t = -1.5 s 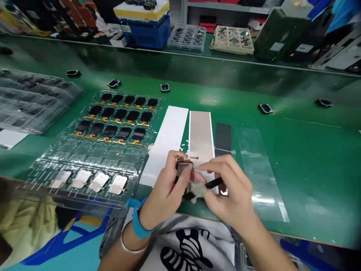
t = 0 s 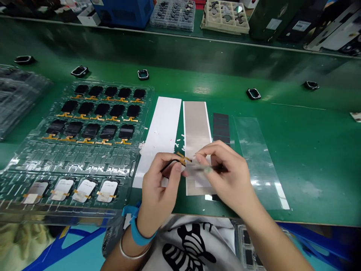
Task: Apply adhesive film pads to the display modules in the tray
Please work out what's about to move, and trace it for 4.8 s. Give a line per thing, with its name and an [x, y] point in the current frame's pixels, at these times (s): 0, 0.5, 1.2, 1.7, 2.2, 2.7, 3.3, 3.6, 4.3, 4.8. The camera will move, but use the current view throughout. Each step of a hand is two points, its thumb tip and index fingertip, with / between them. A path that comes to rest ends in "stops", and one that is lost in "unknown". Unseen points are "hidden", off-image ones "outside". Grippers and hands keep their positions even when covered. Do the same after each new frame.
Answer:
black tweezers with taped handle: [204, 169] [193, 155] [212, 155] [211, 158] [212, 158] [212, 159] [258, 158] [233, 176] [261, 180] [260, 183]
display module with orange flex cable: [172, 166] [153, 165] [176, 167] [177, 167] [177, 167] [179, 168] [189, 207] [184, 199] [192, 187] [193, 170]
beige adhesive film pad: hidden hidden hidden hidden hidden hidden hidden hidden [212, 176] [198, 175]
left hand: [179, 163]/[182, 164] [151, 160]/[152, 158] [181, 165]/[182, 163] [179, 166]/[182, 164] [180, 164]/[183, 164] [183, 167]/[183, 165] [191, 203]/[197, 199] [191, 217]/[197, 218] [197, 190]/[201, 188] [191, 164]/[191, 161]
right hand: [198, 160]/[195, 161] [191, 157]/[183, 157] [186, 164]/[187, 171] [186, 163]/[186, 167] [188, 164]/[189, 170] [189, 163]/[189, 169] [231, 159]/[217, 165] [211, 180]/[215, 176] [246, 172]/[253, 176] [236, 174]/[247, 177]

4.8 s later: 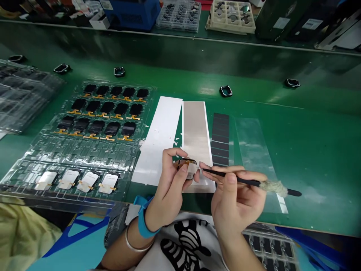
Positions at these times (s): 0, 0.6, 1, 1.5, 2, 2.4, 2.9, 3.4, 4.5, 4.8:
black tweezers with taped handle: [251, 182] [248, 182] [249, 181] [249, 182] [282, 180] [270, 190] [264, 188] [271, 190] [277, 203] [270, 197]
display module with orange flex cable: [187, 167] [188, 171] [189, 171] [188, 171] [195, 176] [211, 183] [209, 183] [208, 183] [196, 172] [198, 168]
left hand: [186, 162]/[186, 158] [186, 163]/[188, 165] [186, 162]/[188, 165] [189, 165]/[189, 165] [201, 174]/[197, 170] [214, 185]/[212, 188] [213, 185]/[211, 188] [212, 186]/[213, 186] [202, 173]/[210, 148] [202, 173]/[207, 144]
right hand: [229, 173]/[239, 176] [225, 172]/[235, 175] [225, 172]/[236, 175] [224, 174]/[236, 176] [247, 174]/[257, 174] [235, 189]/[244, 185] [234, 189]/[241, 187] [238, 188]/[248, 188] [227, 182]/[247, 190] [222, 178]/[241, 183]

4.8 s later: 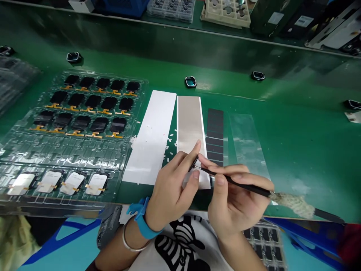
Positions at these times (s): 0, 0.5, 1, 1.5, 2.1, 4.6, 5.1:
black tweezers with taped handle: [265, 193] [261, 189] [258, 188] [257, 187] [258, 191] hidden [238, 179]
display module with orange flex cable: [192, 165] [192, 164] [192, 163] [192, 163] [190, 167] outside outside
display module with orange flex cable: [44, 118] [44, 118] [44, 118] [44, 118] [44, 118] [44, 118] [59, 114]
left hand: [197, 171]/[202, 141] [195, 169]/[201, 141] [193, 167]/[199, 141] [192, 167]/[199, 141] [193, 167]/[201, 143] [32, 133]/[37, 126] [56, 121]/[56, 95]
right hand: [217, 175]/[236, 179] [216, 172]/[234, 177] [213, 172]/[232, 175] [211, 173]/[227, 175] [211, 176]/[229, 179] unknown

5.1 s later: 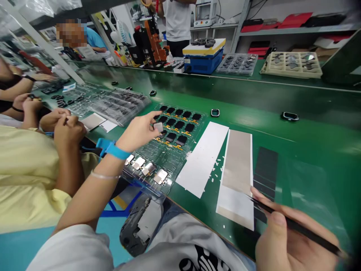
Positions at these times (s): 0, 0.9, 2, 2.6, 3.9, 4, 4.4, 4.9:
black tweezers with taped handle: [296, 226] [235, 217] [253, 180] [251, 190] [323, 258] [320, 255] outside [328, 262]
display module with orange flex cable: [159, 127] [217, 184] [212, 180] [215, 181] [239, 239] [239, 234] [237, 212] [243, 207]
beige adhesive film pad: hidden hidden hidden hidden [249, 223] [249, 223] [264, 225] [245, 211]
left hand: [157, 131]/[161, 117] [223, 184]/[227, 184] [216, 179]/[215, 178] [218, 182]/[216, 180] [231, 235]/[237, 241] [234, 234]/[240, 238] [241, 210]/[242, 209] [240, 199]/[243, 200]
right hand: [272, 208]/[281, 211] [233, 189]/[230, 181] [220, 177]/[221, 186] [220, 178]/[219, 184] [273, 230]/[271, 229] [274, 231]/[272, 231] [311, 244]/[321, 253] [287, 229]/[299, 238]

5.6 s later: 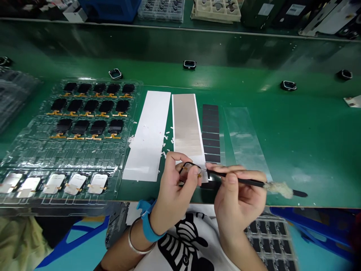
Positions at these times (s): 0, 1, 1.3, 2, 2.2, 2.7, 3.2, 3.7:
black tweezers with taped handle: [255, 183] [254, 170] [252, 170] [281, 203] [275, 201] [261, 189] [260, 186] [261, 191]
display module with orange flex cable: [191, 172] [197, 174] [199, 176] [193, 172] [192, 167] [192, 163] stops
left hand: [194, 165]/[190, 164] [204, 174]/[204, 175] [204, 175]/[204, 174] [199, 171]/[213, 149] [197, 167]/[208, 143] [197, 168]/[201, 138] stops
right hand: [234, 172]/[240, 177] [225, 171]/[230, 170] [225, 171]/[231, 170] [225, 185]/[252, 192] [220, 179]/[246, 185] [216, 170]/[235, 176] [216, 170]/[235, 175] [213, 173]/[231, 178]

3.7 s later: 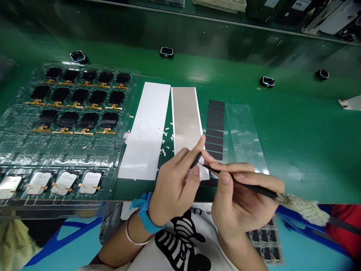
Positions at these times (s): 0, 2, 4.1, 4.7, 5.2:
black tweezers with taped handle: [271, 194] [247, 165] [249, 171] [205, 183] [194, 188]
display module with orange flex cable: [195, 161] hidden hidden [4, 152] [4, 152]
display module with orange flex cable: [48, 117] hidden [45, 125] [169, 156] [166, 157]
right hand: [217, 173]/[239, 180] [229, 159]/[230, 156] [227, 163]/[237, 161] [187, 156]/[183, 151] [186, 157]/[176, 151]

